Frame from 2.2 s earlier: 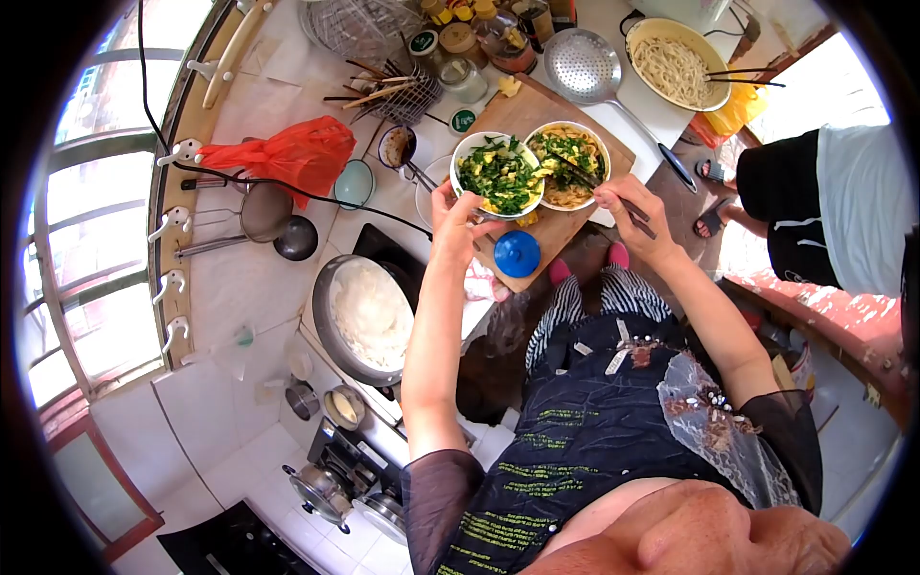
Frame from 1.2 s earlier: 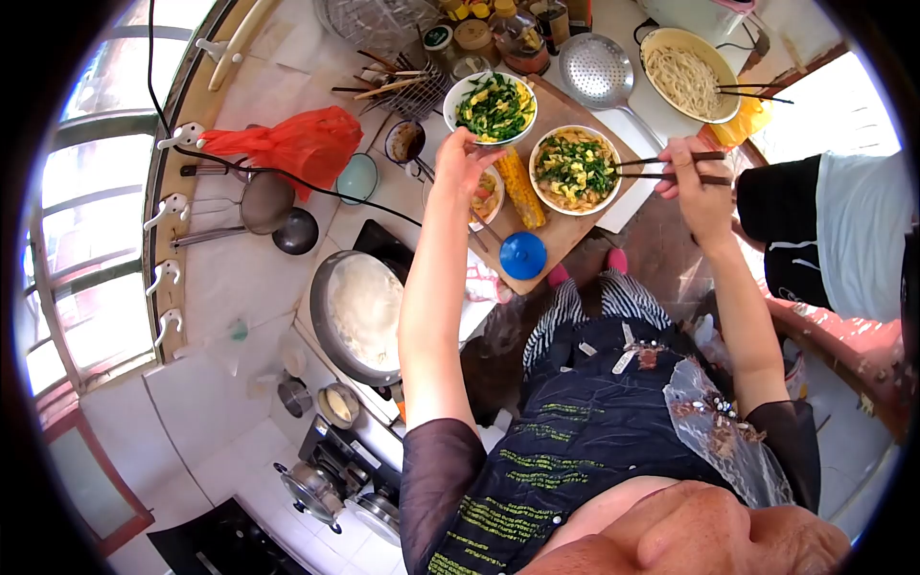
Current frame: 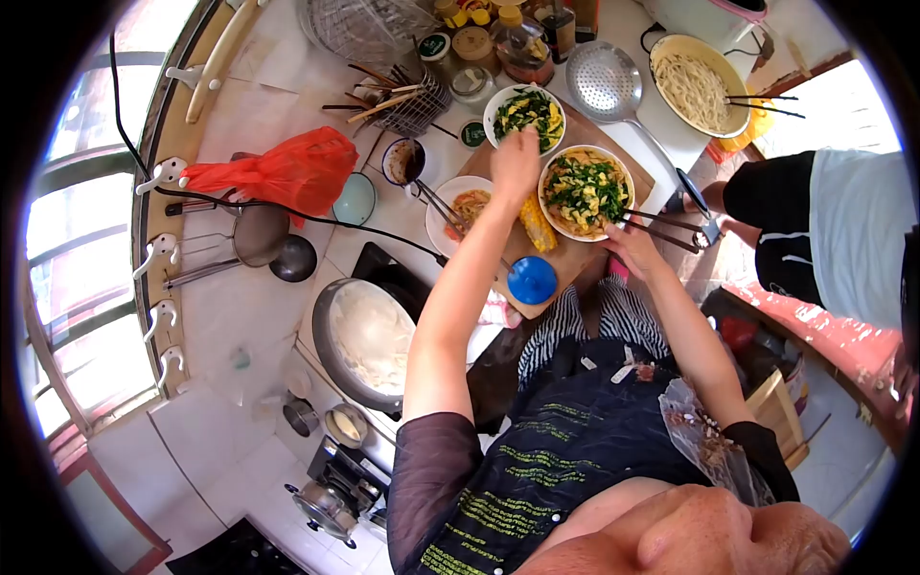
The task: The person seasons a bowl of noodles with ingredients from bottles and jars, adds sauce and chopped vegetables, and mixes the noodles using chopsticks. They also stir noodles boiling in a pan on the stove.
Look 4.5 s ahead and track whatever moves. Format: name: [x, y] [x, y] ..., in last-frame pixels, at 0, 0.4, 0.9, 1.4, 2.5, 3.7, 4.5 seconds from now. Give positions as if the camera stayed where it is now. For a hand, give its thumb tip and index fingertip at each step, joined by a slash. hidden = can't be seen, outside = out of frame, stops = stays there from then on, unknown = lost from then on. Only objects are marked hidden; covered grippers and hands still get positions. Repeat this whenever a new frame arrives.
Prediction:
white bowl of noodles with toppings: [586, 193] [589, 194] [645, 207] [715, 201] hidden hidden hidden
pair of dark brown chopsticks: [661, 229] [659, 229] [724, 249] [809, 254] hidden hidden hidden
left hand: [527, 125]/[525, 138] [555, 135]/[547, 146] [613, 160]/[589, 155] [665, 127]/[655, 123] [539, 145]/[578, 143] [569, 285]/[569, 275] [565, 256]/[587, 261]
right hand: [608, 226]/[612, 205] [606, 224]/[612, 197] [662, 237]/[670, 202] [752, 245]/[735, 211] [882, 185]/[865, 174] [551, 117]/[551, 112] [727, 136]/[718, 145]

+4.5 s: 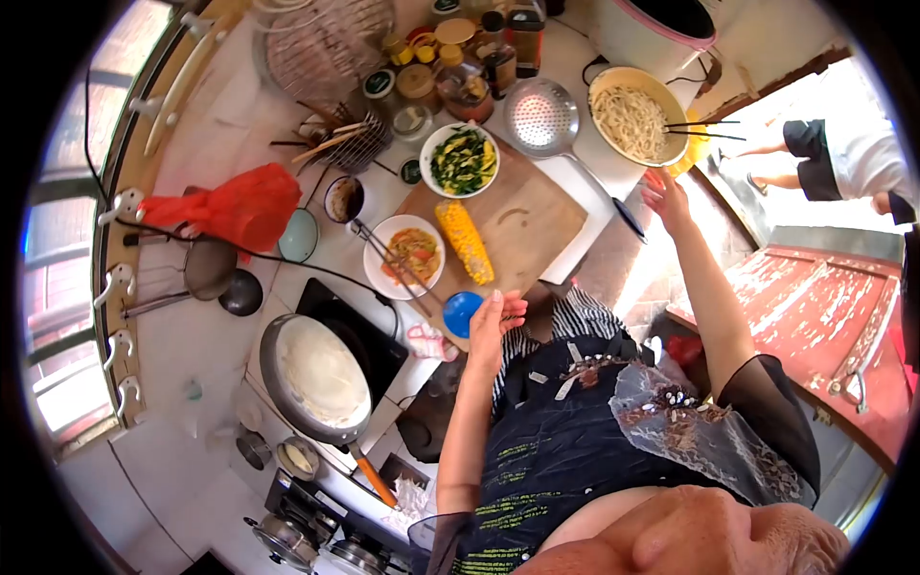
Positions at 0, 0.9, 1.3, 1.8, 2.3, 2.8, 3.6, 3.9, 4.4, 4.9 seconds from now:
large yellow bowl of noodles: [637, 116] [605, 193] [536, 240] [528, 243] stops
pair of black chopsticks: [703, 129] [678, 158] [612, 190] [605, 193] [552, 189] [605, 197] [604, 217] [564, 233] [610, 211] [604, 238]
left hand: [496, 292]/[518, 296] [535, 267]/[546, 263] [515, 293]/[517, 283] [504, 289]/[499, 277] [501, 295]/[508, 292] [501, 293]/[507, 294] [503, 294]/[508, 294] [506, 291]/[507, 293] stops
right hand: [662, 166]/[653, 175] [644, 218]/[638, 223] [581, 255]/[577, 256] [609, 191]/[610, 172] [563, 170]/[556, 179] [613, 173]/[600, 182] [617, 198]/[603, 208] [560, 214]/[556, 220] [614, 191]/[601, 199] [608, 213]/[598, 226]

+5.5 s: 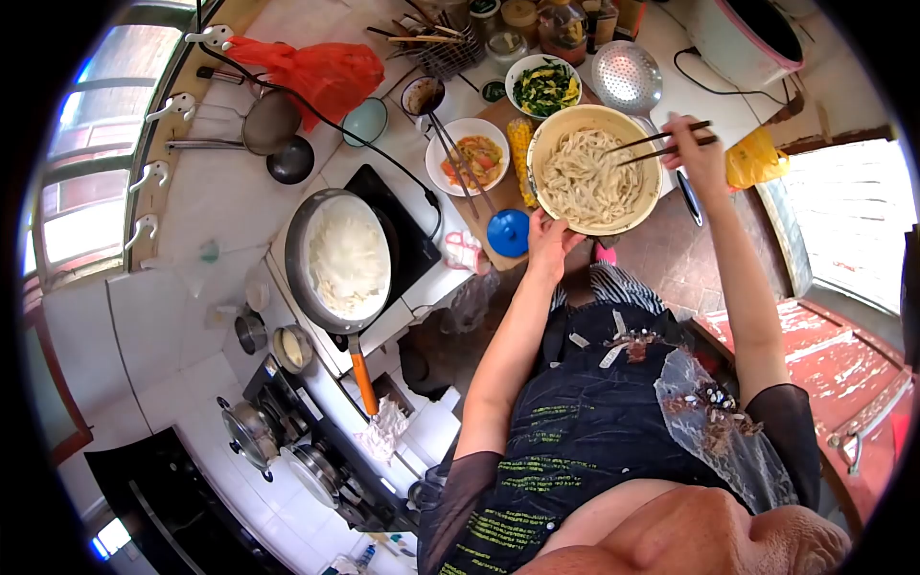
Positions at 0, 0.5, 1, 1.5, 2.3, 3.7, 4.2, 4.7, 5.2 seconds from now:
large yellow bowl of noodles: [594, 170] [592, 170] [591, 171] [590, 171] [594, 168] [720, 111] [705, 110] stops
pair of black chopsticks: [661, 142] [675, 168] [594, 171] [605, 180] [668, 156] [775, 123] [749, 133] [742, 135] [720, 149]
left hand: [566, 219]/[552, 207] [566, 219]/[553, 207] [565, 219]/[552, 206] [565, 220]/[552, 207] [574, 220]/[559, 200] [702, 143]/[685, 126] [691, 148]/[673, 139] [623, 178]/[614, 192] [487, 208]/[478, 225]
right hand: [667, 121]/[660, 134] [678, 144]/[675, 155] [600, 153]/[598, 154] [605, 177]/[606, 172] [679, 144]/[667, 149] [760, 135]/[756, 135] [764, 141]/[754, 138] [766, 136]/[752, 136] [724, 152]/[717, 144]

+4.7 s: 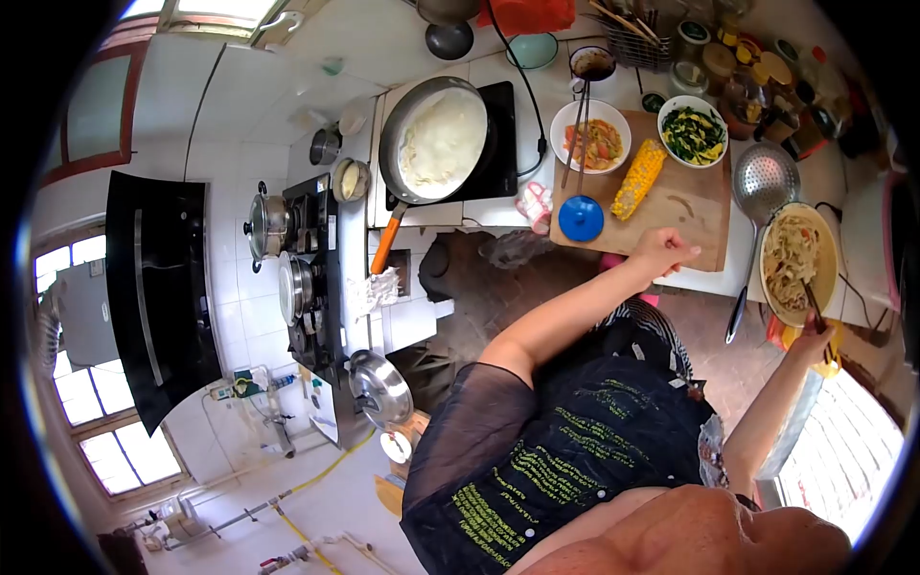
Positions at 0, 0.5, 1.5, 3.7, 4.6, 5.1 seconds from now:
pair of black chopsticks: [812, 305] [787, 296] hidden [777, 319] stops
pair of long cooking chopsticks: [578, 135] [578, 138] [435, 144] [441, 156] [493, 125] [579, 126]
left hand: [696, 249]/[682, 253] [580, 187]/[565, 194] [383, 206]/[406, 211] [383, 227]/[395, 233] [420, 208]/[424, 221] [497, 180]/[503, 195]
right hand: [831, 326]/[822, 315] [787, 302]/[787, 292] [382, 156]/[374, 152] [396, 145]/[407, 151] [447, 129]/[454, 124] [568, 157]/[562, 142]

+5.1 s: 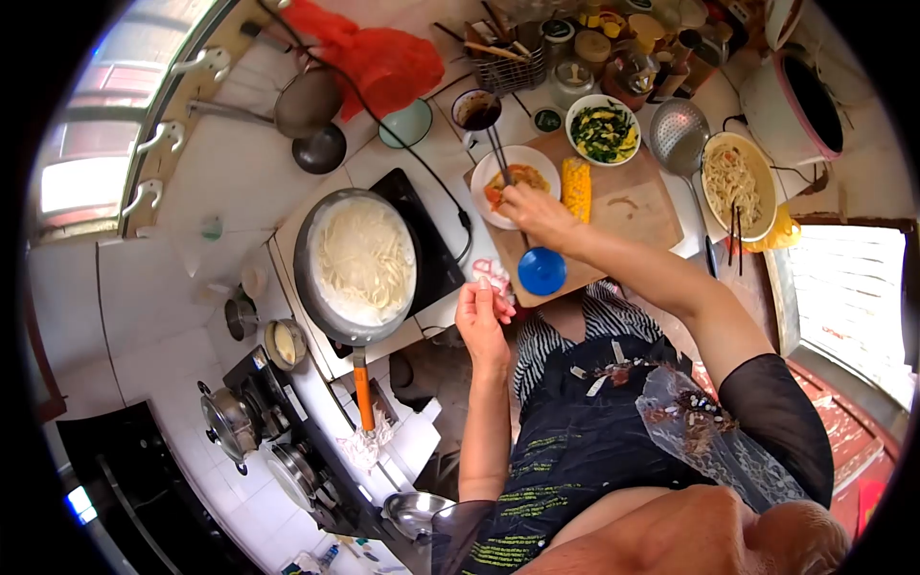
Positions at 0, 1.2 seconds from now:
left hand: [486, 277]/[497, 289] [593, 85]/[553, 46]
right hand: [521, 217]/[507, 205] [581, 180]/[589, 176]

